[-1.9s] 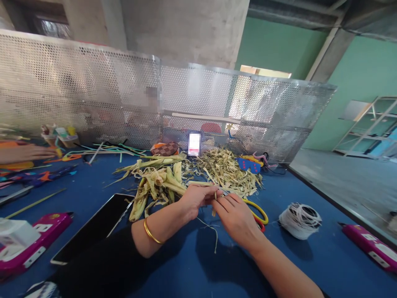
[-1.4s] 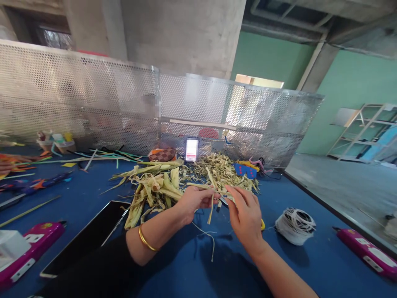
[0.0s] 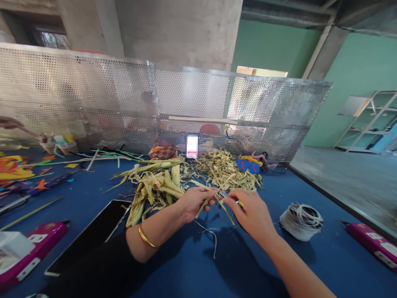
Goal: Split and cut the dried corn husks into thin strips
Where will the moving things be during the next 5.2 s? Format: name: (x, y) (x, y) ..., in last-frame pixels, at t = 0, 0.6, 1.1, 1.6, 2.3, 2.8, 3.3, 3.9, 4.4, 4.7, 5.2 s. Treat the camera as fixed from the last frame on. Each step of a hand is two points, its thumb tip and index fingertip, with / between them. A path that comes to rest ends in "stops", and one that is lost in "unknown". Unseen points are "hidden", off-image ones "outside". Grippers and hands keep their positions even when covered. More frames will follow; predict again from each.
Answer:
narrow dried corn husk strips: (215, 196) (211, 194) (221, 206) (229, 209) (228, 211) (223, 220) (214, 203) (217, 203) (216, 195) (219, 199) (221, 201)
left hand: (218, 193)/(219, 193) (218, 193)/(217, 194) (230, 207)/(227, 203) (204, 185)/(209, 180) (224, 217)/(227, 222) (224, 215)/(224, 228) (217, 194)/(220, 204) (221, 195)/(222, 198) (223, 197)/(222, 195) (225, 199)/(224, 197) (226, 199)/(223, 198)
right hand: (226, 198)/(228, 203) (223, 202)/(227, 213) (226, 193)/(227, 200) (233, 192)/(235, 200) (227, 194)/(229, 202) (230, 193)/(233, 201) (223, 204)/(220, 210) (222, 203)/(220, 208) (215, 213)/(208, 212) (226, 199)/(223, 202) (227, 195)/(227, 197)

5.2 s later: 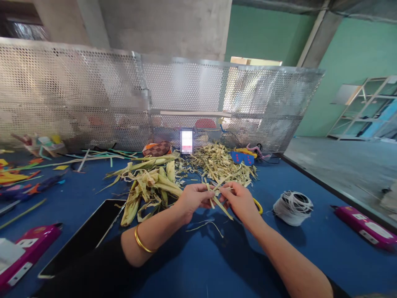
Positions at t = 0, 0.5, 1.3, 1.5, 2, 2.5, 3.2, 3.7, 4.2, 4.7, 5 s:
narrow dried corn husk strips: (216, 194) (212, 195) (215, 193) (213, 193) (208, 193) (212, 190) (216, 196) (213, 195) (214, 196) (216, 199) (218, 209)
left hand: (219, 192)/(218, 191) (217, 191)/(208, 191) (217, 190)/(210, 191) (215, 189)/(210, 191) (211, 187)/(205, 187) (212, 189)/(207, 189) (215, 196)/(211, 192) (215, 194)/(211, 192) (216, 195)/(211, 193) (219, 201)/(216, 199) (220, 209)/(218, 208)
right hand: (221, 188)/(221, 190) (219, 196)/(212, 198) (219, 191)/(218, 192) (222, 191)/(219, 195) (211, 199)/(207, 202) (217, 188)/(215, 190) (218, 189)/(219, 193) (217, 194)/(217, 200) (217, 196)/(217, 202) (218, 195)/(219, 194) (218, 198)/(220, 202)

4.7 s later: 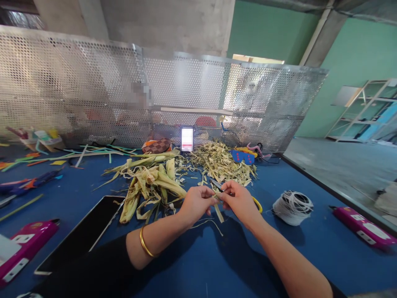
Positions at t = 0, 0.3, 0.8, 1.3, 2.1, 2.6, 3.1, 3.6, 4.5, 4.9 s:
narrow dried corn husk strips: (216, 198) (218, 207) (223, 211) (222, 214) (213, 200) (212, 192) (207, 194) (205, 190) (215, 199) (217, 197)
left hand: (219, 200)/(216, 198) (220, 207)/(218, 207) (232, 214)/(223, 213) (228, 217)/(220, 223) (220, 196)/(216, 204) (218, 192)/(213, 195) (217, 187)/(213, 190) (213, 179)/(210, 186) (224, 193)/(218, 201) (226, 198)/(218, 203)
right hand: (218, 194)/(219, 193) (218, 196)/(220, 200) (220, 188)/(222, 193) (220, 189)/(222, 196) (222, 187)/(221, 193) (205, 206)/(202, 204) (205, 215)/(198, 215) (213, 193)/(218, 202) (219, 186)/(218, 191) (225, 183)/(224, 188)

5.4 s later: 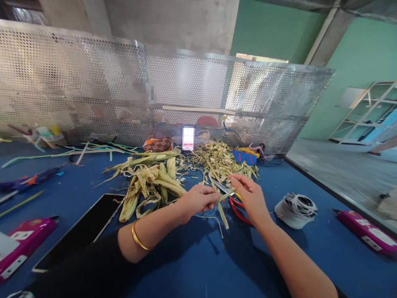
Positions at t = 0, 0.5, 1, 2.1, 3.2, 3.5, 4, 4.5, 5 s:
narrow dried corn husk strips: (220, 199) (220, 214) (218, 201) (214, 191) (217, 188) stops
left hand: (225, 195)/(218, 206) (226, 211)/(220, 221) (227, 197)/(222, 207) (219, 186)/(215, 195) (221, 194)/(224, 187) (224, 192)/(217, 197) (219, 187)/(211, 192) (218, 184)/(214, 196) (217, 186)/(218, 193)
right hand: (230, 180)/(227, 180) (218, 192)/(222, 199) (223, 187)/(224, 191) (219, 194)/(221, 203) (216, 191)/(216, 203) (215, 191)/(217, 208) (213, 191)/(211, 204) (216, 194)/(215, 205) (216, 194)/(211, 199)

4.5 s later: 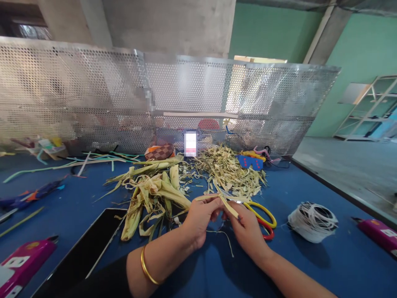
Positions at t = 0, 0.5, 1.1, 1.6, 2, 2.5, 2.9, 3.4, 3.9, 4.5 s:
narrow dried corn husk strips: (221, 197) (223, 200) (231, 196) (223, 207) (232, 235) (223, 211) (222, 208) (224, 206) (223, 204) (224, 202)
left hand: (227, 197)/(222, 209) (226, 199)/(227, 206) (221, 196)/(224, 191) (231, 206)/(232, 208) (244, 232)/(240, 242) (223, 206)/(225, 212) (224, 208)/(228, 210) (224, 202)/(229, 204) (228, 208)/(230, 206) (225, 202)/(225, 196)
right hand: (225, 207)/(224, 219) (224, 207)/(219, 213) (239, 194)/(237, 201) (232, 203)/(230, 206) (231, 202)/(228, 204) (230, 209)/(227, 211) (228, 210)/(227, 216) (228, 210)/(225, 212) (215, 226)/(210, 223) (231, 203)/(228, 204)

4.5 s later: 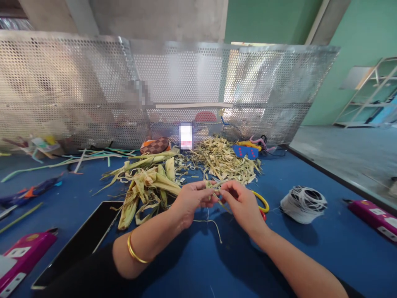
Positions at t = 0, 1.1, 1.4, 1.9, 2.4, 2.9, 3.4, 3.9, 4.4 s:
left hand: (217, 190)/(217, 184) (225, 197)/(226, 194) (222, 197)/(220, 188) (215, 190)/(214, 186) (215, 191)/(211, 187) (217, 195)/(217, 190) (219, 195)/(213, 190) (217, 196)/(211, 192) (218, 198)/(213, 195)
right hand: (222, 190)/(220, 191) (224, 189)/(229, 197) (222, 191)/(225, 198) (225, 185)/(225, 184) (221, 191)/(218, 189) (219, 188)/(218, 190) (221, 187)/(221, 192) stops

